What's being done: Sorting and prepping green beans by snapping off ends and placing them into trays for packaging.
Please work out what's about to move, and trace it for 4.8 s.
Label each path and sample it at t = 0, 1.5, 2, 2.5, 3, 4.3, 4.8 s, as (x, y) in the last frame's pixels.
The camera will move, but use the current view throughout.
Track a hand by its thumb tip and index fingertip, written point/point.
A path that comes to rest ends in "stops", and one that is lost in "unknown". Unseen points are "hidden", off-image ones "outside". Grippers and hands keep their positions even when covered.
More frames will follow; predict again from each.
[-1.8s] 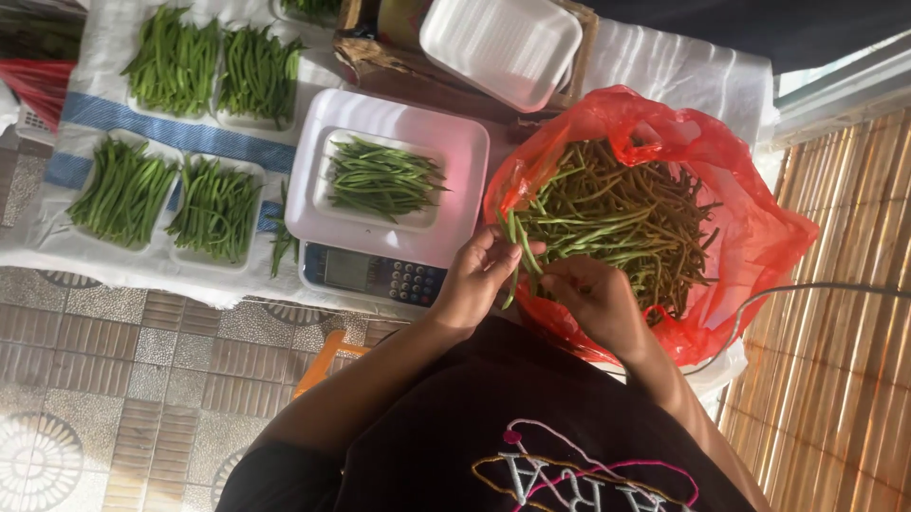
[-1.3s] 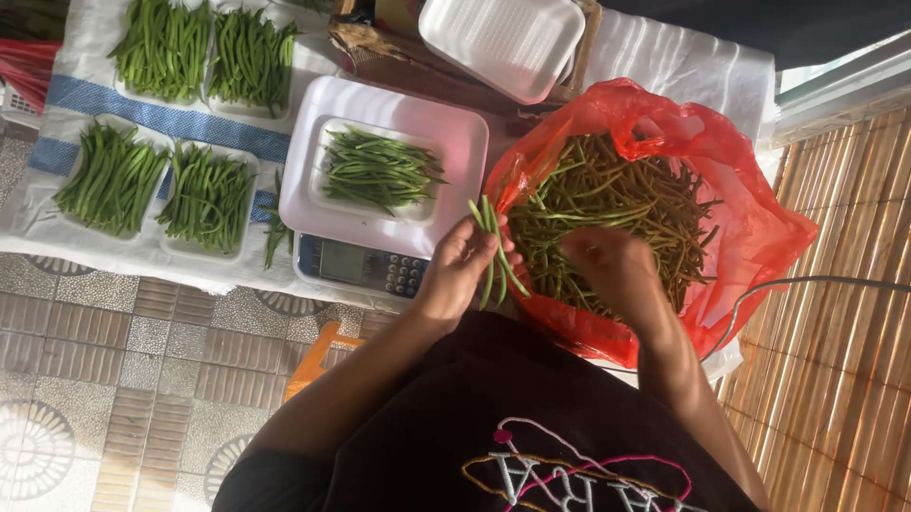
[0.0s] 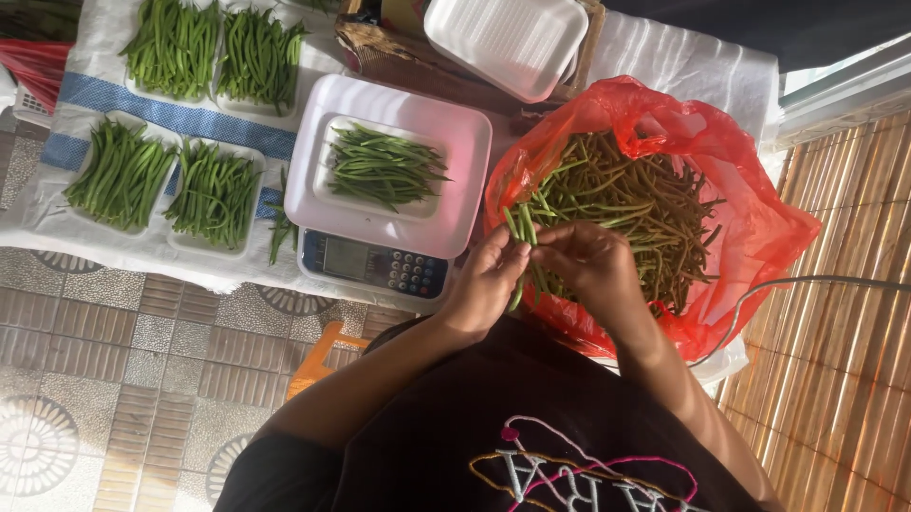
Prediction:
bunch of green beans: (522, 245) (530, 246) (512, 255) (462, 246) (260, 250) (520, 255) (526, 264)
left hand: (526, 249)/(534, 229) (527, 234)/(540, 229) (511, 231)/(523, 230) (498, 245)/(493, 237) (269, 248)/(269, 261) (532, 228)/(539, 223) (536, 235)/(546, 228)
right hand: (533, 253)/(538, 245) (569, 269)/(571, 247) (579, 264)/(580, 246) (504, 238)/(512, 231) (497, 250)/(497, 232) (638, 251)/(637, 247) (655, 229)/(656, 223)

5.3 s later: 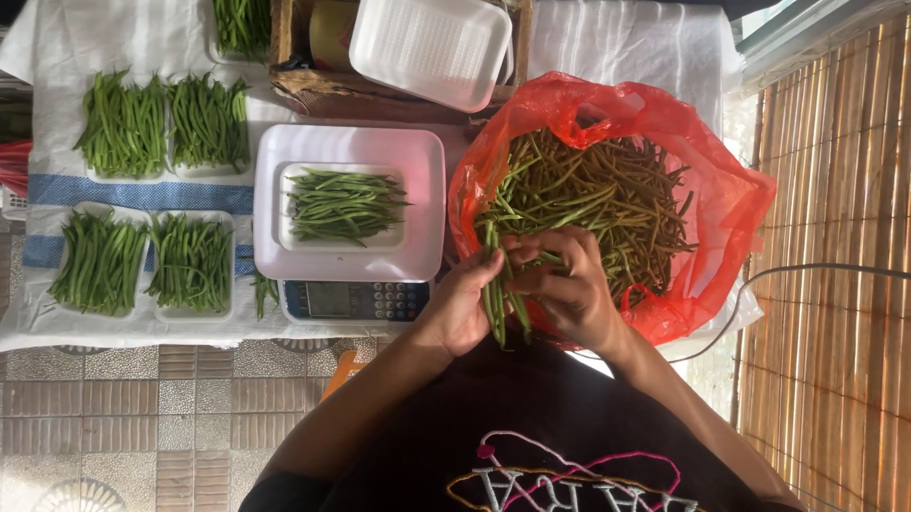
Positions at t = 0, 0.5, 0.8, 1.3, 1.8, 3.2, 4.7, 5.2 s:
bunch of green beans: (498, 284) (480, 284) (483, 287) (490, 271) (432, 255) (337, 195) hidden hidden
left hand: (499, 251)/(514, 241) (483, 252)/(494, 239) (486, 256)/(497, 242) (487, 238)/(495, 224) (423, 223)/(425, 207) (303, 276)/(305, 263) (246, 303)/(247, 292) (351, 242)/(349, 234)
right hand: (521, 286)/(513, 287) (610, 214)/(611, 213) (575, 213)/(574, 207) (534, 246)/(534, 221) (429, 249)/(424, 233) (350, 214)/(347, 194) (339, 166)/(319, 153) (726, 186)/(719, 164)

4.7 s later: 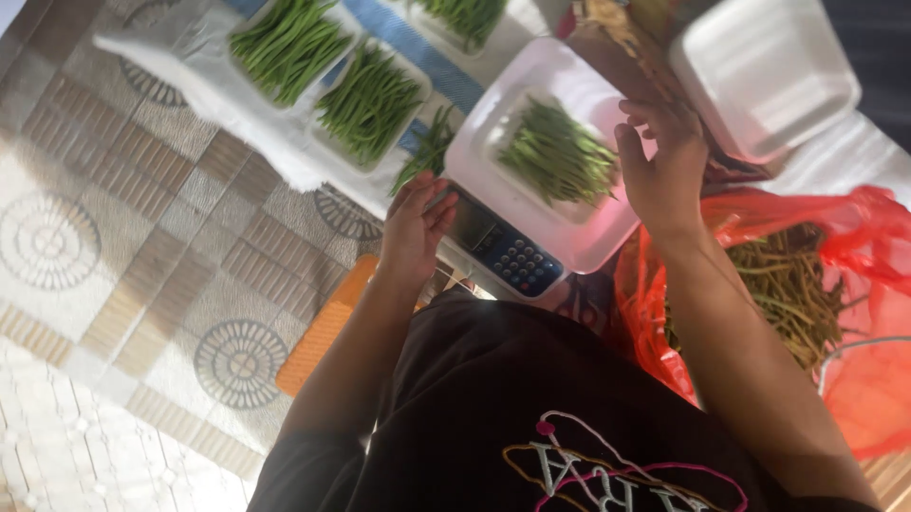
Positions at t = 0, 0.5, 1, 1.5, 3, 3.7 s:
small bunch of green beans: hidden hidden hidden hidden (692, 337) (716, 325)
left hand: (430, 186)/(431, 175) (572, 203)/(570, 193) (642, 248)/(639, 235) (636, 270)/(630, 257) (704, 311)/(701, 302) (722, 309)/(726, 306)
right hand: (627, 132)/(625, 109) outside (785, 339)/(786, 335) (778, 310)/(780, 305) (788, 326)/(792, 317) (750, 330)/(755, 316)

